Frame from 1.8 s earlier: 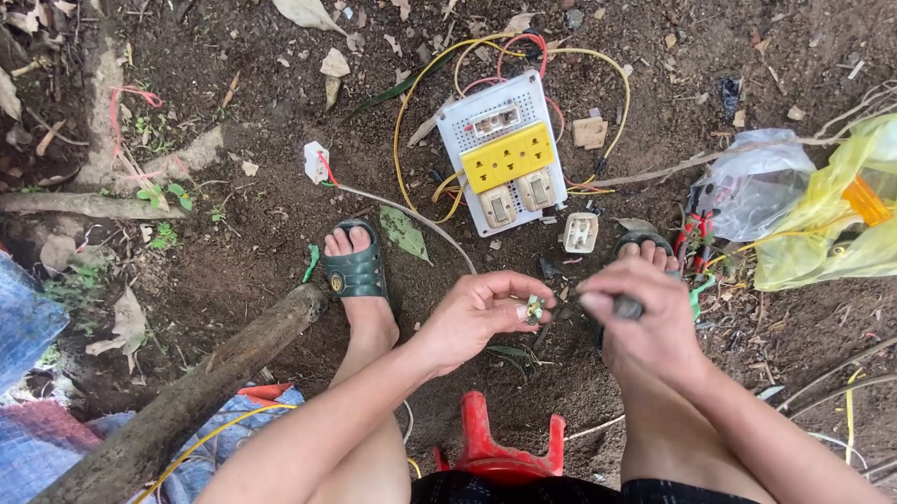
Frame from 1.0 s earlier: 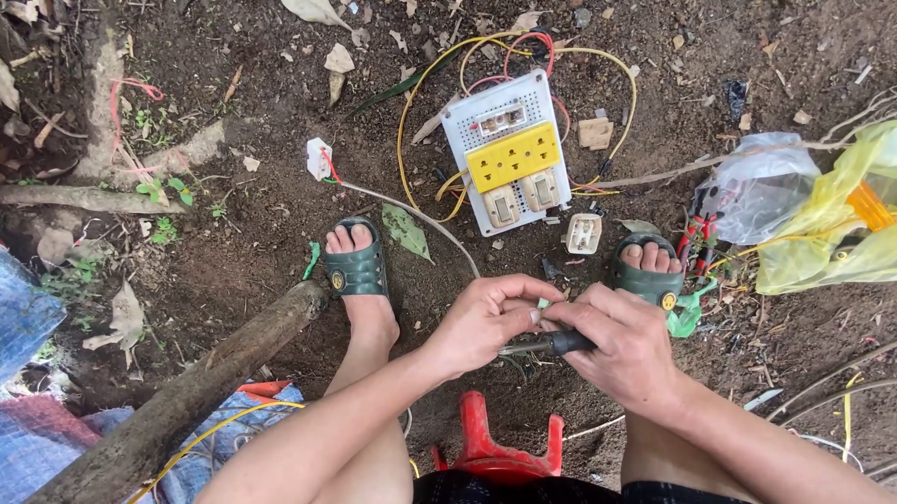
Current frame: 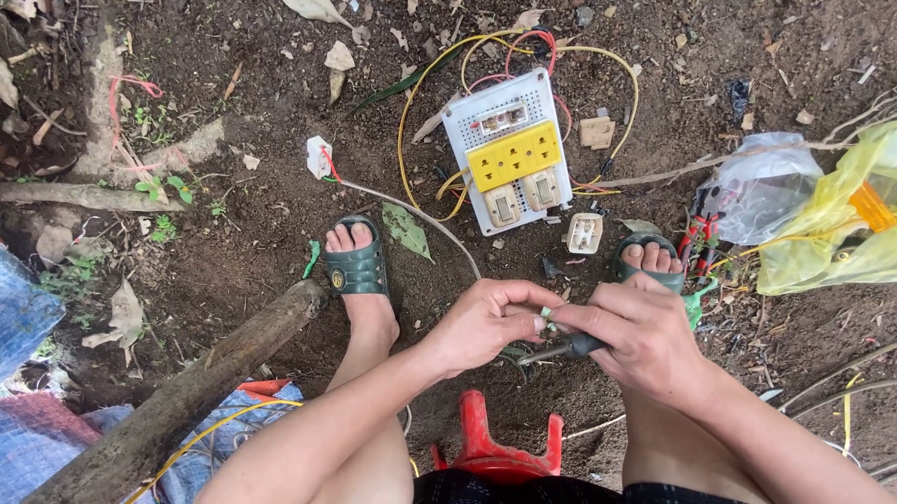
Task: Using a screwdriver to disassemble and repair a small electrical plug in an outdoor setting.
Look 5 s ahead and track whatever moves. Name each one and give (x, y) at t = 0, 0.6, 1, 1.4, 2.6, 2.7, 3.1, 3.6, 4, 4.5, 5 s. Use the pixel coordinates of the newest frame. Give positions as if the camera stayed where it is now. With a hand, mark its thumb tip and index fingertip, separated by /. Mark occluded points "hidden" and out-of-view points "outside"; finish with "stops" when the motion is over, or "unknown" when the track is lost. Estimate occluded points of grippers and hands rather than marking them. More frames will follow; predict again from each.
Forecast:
black-handled screwdriver: (575, 346) (620, 286) (620, 286) (620, 293) (607, 324) (604, 324) (601, 327) (585, 331) (580, 337) (589, 334) (587, 337)
left hand: (540, 325)/(564, 306) (541, 326)/(564, 304) (542, 324)/(565, 302) (541, 318)/(562, 295) (549, 325)/(567, 302) (549, 323)/(565, 301) (548, 322)/(564, 299) (546, 332)/(569, 308) (541, 329)/(569, 314) (548, 331)/(564, 308) (548, 343)/(568, 308)
right hand: (565, 322)/(558, 317) (579, 313)/(572, 311) (577, 308)/(571, 307) (575, 321)/(571, 318) (577, 329)/(585, 312) (577, 333)/(585, 313) (575, 333)/(580, 317) (577, 337)/(573, 319) (578, 342)/(571, 322) stops

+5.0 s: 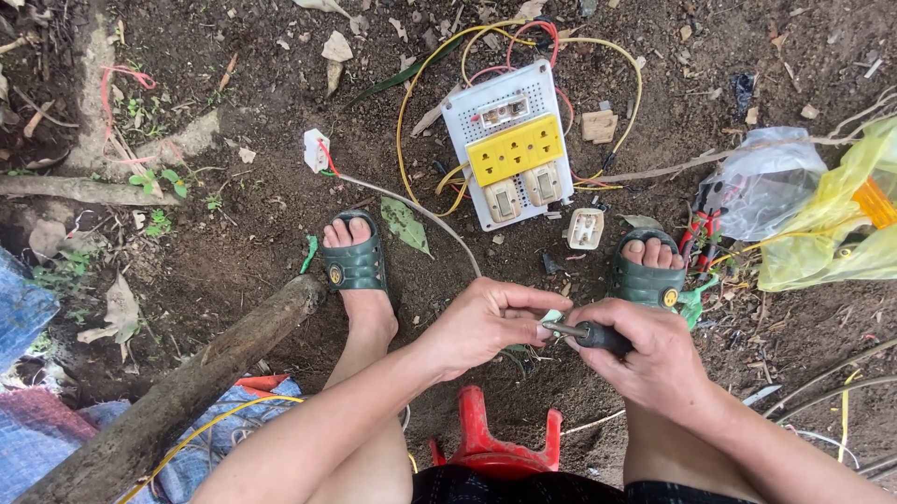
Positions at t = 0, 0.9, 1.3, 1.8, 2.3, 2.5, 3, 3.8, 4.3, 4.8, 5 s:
black-handled screwdriver: (589, 335) (574, 342) (568, 343) (561, 339) (568, 326) (571, 324) (589, 341) (563, 398) (585, 381) (598, 368) (601, 365)
left hand: (549, 340)/(569, 305) (544, 343)/(573, 295) (536, 341)/(568, 294) (531, 336)/(566, 293) (547, 327)/(564, 289) (550, 326)/(565, 286) (551, 330)/(568, 293) (558, 335)/(582, 300) (553, 337)/(585, 301) (555, 329)/(582, 293) (557, 328)/(581, 293)
right hand: (573, 342)/(573, 320) (569, 338)/(573, 327) (565, 334)/(569, 326) (558, 331)/(566, 323) (568, 326)/(564, 319) (566, 325)/(568, 317) (575, 324)/(577, 324) (575, 368)/(573, 359) (565, 351)/(586, 350) (568, 345)/(596, 343) (569, 344)/(596, 342)

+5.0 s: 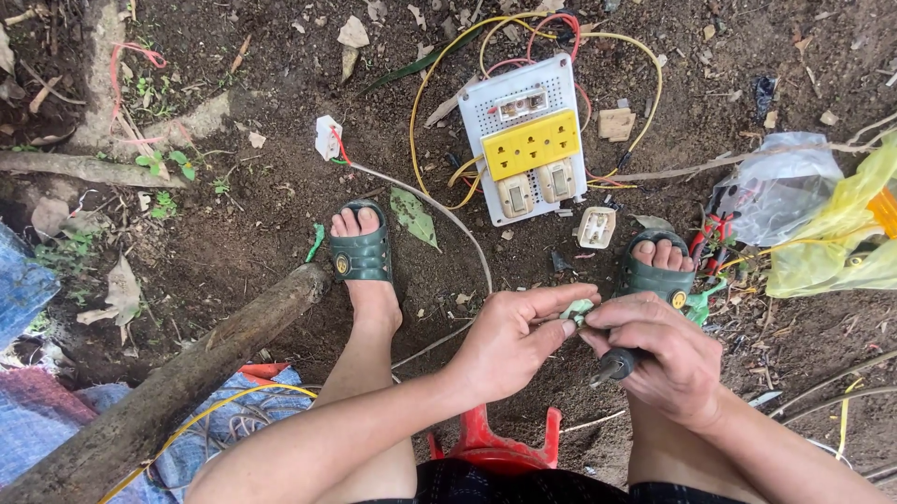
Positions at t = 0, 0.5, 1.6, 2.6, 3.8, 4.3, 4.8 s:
black-handled screwdriver: (615, 364) (620, 365) (623, 365) (635, 361) (607, 241) (599, 245) (676, 298)
small green plug insert: (577, 311) (578, 311) (581, 311) (582, 312) (548, 290) (547, 290) (544, 283)
white plug housing: (596, 227) (596, 227) (596, 227) (596, 227) (596, 227) (598, 230) (627, 269)
left hand: (570, 325)/(595, 291) (576, 327)/(598, 291) (583, 327)/(598, 291) (581, 325)/(596, 292) (541, 287)/(563, 264) (541, 286)/(564, 264) (538, 282)/(556, 257)
right hand: (583, 342)/(612, 341) (586, 343)/(615, 341) (589, 344)/(618, 343) (594, 345)/(621, 342) (603, 251)/(612, 220) (590, 264)/(610, 212) (624, 304)/(657, 245)

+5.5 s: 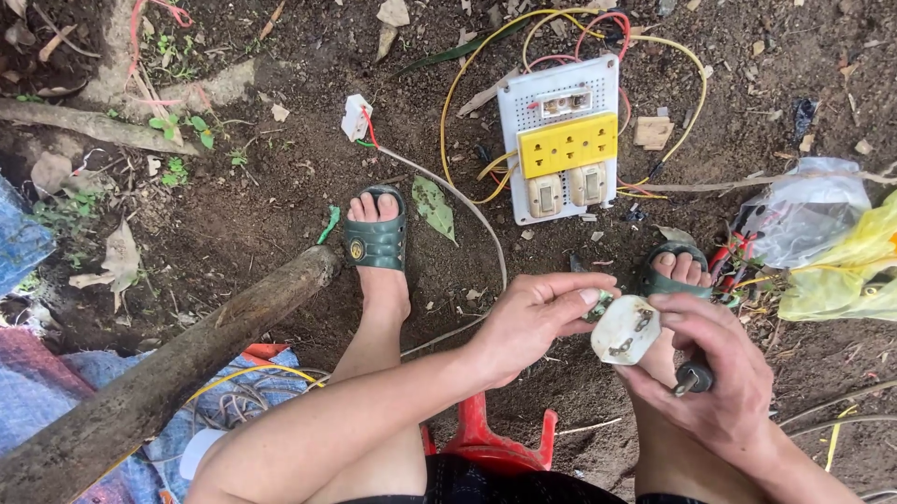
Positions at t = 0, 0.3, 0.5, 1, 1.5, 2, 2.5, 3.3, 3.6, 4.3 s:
black-handled screwdriver: (692, 378) (756, 375) (747, 375) (714, 385) (674, 387) (668, 381) (659, 375) (647, 368) (660, 360) (659, 372)
white plug housing: (625, 330) (671, 322) (674, 328) (656, 342) (632, 342) (632, 337) (630, 333) (639, 325) (645, 329) (645, 343)
left hand: (595, 300)/(616, 282) (594, 299)/(615, 281) (589, 300)/(613, 282) (592, 302)/(616, 283) (598, 295)/(621, 292) (601, 303)/(622, 293) (600, 305)/(623, 294) (606, 322)/(617, 276) (604, 326)/(623, 292) (585, 308)/(609, 304)
right hand: (620, 367)/(666, 316) (665, 368)/(744, 315) (661, 370)/(736, 324) (636, 386)/(700, 332) (612, 369)/(668, 336) (614, 370)/(661, 328) (607, 370)/(653, 324) (606, 360)/(649, 315) (599, 362)/(662, 309) (596, 369)/(659, 323)

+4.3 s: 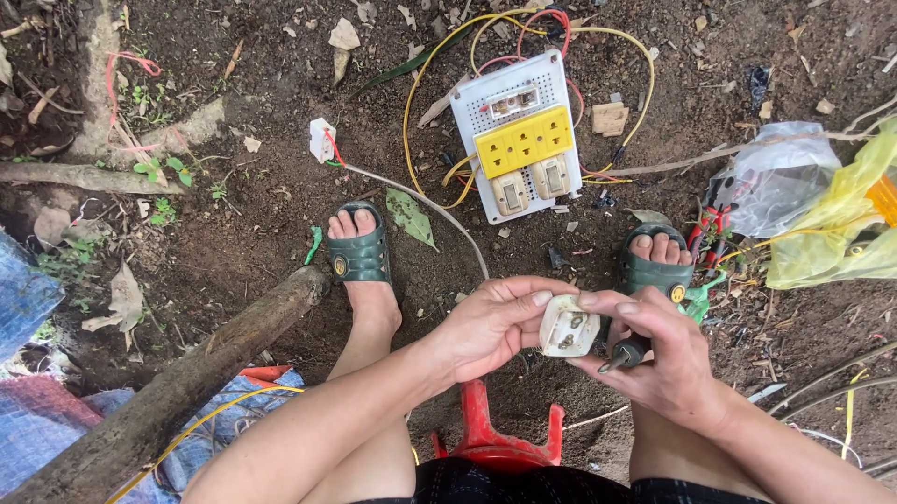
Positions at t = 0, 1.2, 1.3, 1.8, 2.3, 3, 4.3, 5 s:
black-handled screwdriver: (625, 354) (614, 369) (612, 366) (606, 379) (612, 368) (603, 387) (581, 363) (596, 297)
white plug housing: (568, 326) (553, 342) (553, 341) (549, 347) (549, 344) (541, 358) (547, 321) (546, 310)
left hand: (551, 299)/(575, 292) (535, 315)/(551, 285) (537, 313)/(553, 292) (532, 320)/(553, 311) (526, 318)/(548, 302) (528, 328)/(549, 324) (556, 337)/(559, 296) (557, 320)/(553, 289)
right hand: (569, 358)/(616, 306) (560, 374)/(606, 307) (560, 372)/(603, 304) (558, 374)/(586, 317) (563, 368)/(601, 304) (551, 381)/(581, 323) (566, 333)/(579, 308) (558, 347)/(583, 266)

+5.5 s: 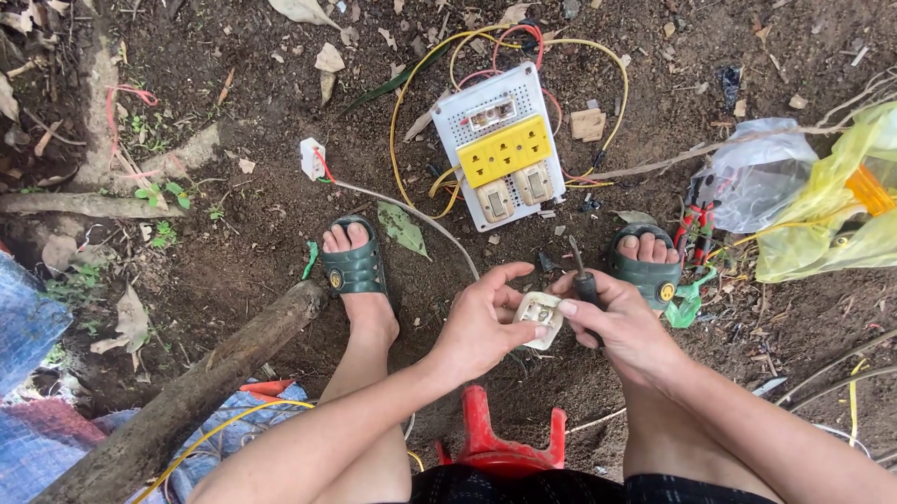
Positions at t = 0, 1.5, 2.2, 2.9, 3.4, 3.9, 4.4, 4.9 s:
black-handled screwdriver: (584, 283) (603, 283) (579, 312) (586, 297) (576, 263) (568, 254) (572, 261) (571, 223)
white plug housing: (538, 319) (542, 308) (530, 341) (534, 306) (519, 274) (515, 271) (521, 280) (513, 243)
left hand: (542, 335)/(532, 268) (558, 342)/(552, 274) (506, 358)/(577, 290) (525, 307)/(560, 271) (527, 308)/(541, 242) (521, 302)/(539, 239) (520, 315)/(542, 252) (515, 277)/(534, 204)
right hand: (560, 305)/(556, 288) (554, 306)/(571, 298) (548, 353)/(529, 307) (546, 327)/(549, 289) (537, 294)/(543, 259) (538, 284)/(544, 261) (542, 293)/(548, 269) (531, 266)/(542, 220)

